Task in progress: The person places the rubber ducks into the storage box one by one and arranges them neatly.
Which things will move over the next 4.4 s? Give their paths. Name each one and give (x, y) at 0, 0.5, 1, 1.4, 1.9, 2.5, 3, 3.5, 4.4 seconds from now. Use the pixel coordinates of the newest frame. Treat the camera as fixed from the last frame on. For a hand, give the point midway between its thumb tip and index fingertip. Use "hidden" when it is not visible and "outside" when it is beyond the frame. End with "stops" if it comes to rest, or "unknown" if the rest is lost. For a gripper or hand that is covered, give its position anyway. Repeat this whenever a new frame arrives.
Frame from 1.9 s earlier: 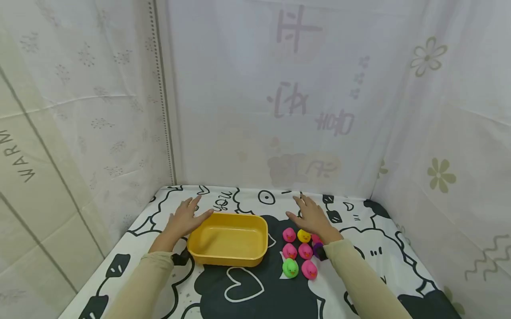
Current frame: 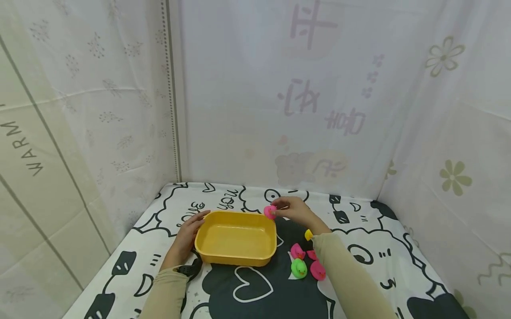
pink rubber duck: (270, 212) (236, 215) (226, 229) (224, 229) stops
right hand: (265, 211) (229, 215) (218, 226) (215, 228) (213, 230) (212, 229) (226, 223) (294, 218) (306, 229)

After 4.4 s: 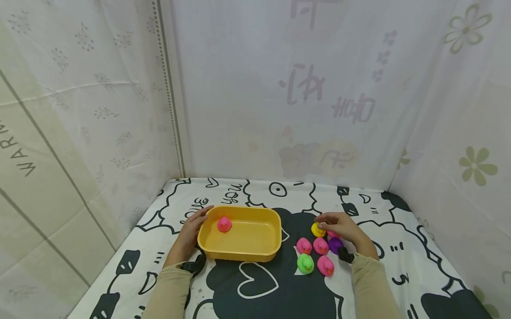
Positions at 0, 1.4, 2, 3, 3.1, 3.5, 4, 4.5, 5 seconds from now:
yellow rubber duck: (319, 229) (318, 229) (317, 227) (308, 219) (305, 218) (296, 215) (265, 209) (236, 213) (234, 225)
right hand: (312, 225) (313, 229) (313, 224) (303, 218) (302, 217) (292, 214) (260, 207) (229, 212) (226, 223)

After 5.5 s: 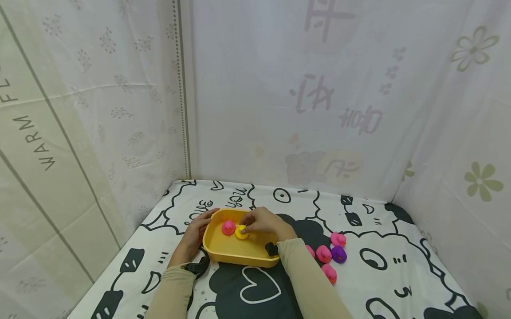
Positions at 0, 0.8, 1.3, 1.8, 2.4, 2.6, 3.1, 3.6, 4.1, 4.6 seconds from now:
right hand: (234, 231) (235, 231) (234, 229) (235, 227) (238, 222) (240, 222) (248, 219) (279, 221) (320, 222) (335, 231)

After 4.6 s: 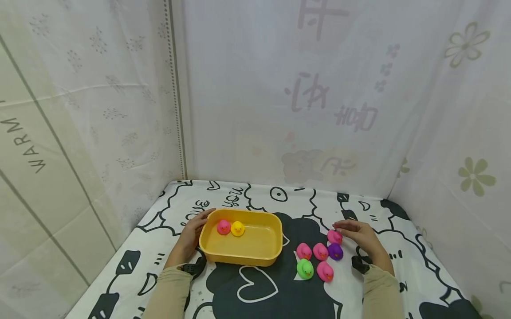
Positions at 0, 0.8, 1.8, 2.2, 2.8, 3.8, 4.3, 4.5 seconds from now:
pink rubber duck: (335, 237) (335, 236) (333, 235) (333, 235) (332, 235) (328, 224) (314, 218) (303, 214)
right hand: (332, 229) (330, 234) (329, 236) (329, 234) (329, 230) (325, 221) (310, 215) (298, 211)

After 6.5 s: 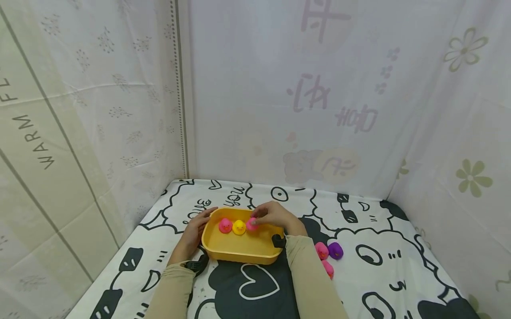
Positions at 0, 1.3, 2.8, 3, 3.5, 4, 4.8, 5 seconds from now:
right hand: (245, 221) (247, 229) (266, 218) (271, 218) (292, 228) (297, 242) (299, 246) (300, 247)

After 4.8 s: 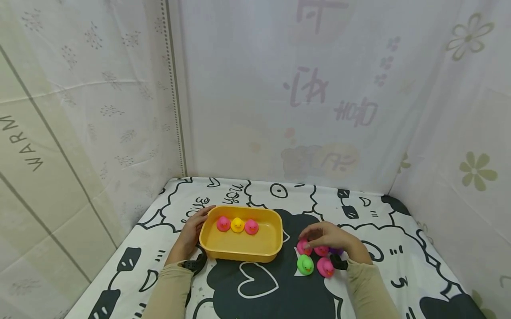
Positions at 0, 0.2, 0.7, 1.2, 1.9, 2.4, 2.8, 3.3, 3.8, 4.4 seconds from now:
pink rubber duck: (304, 247) (304, 248) (303, 248) (303, 247) (302, 245) (301, 245) (301, 242) (297, 234) (278, 220) (262, 223)
right hand: (298, 245) (299, 246) (299, 247) (298, 247) (299, 243) (299, 243) (298, 240) (294, 231) (274, 218) (256, 219)

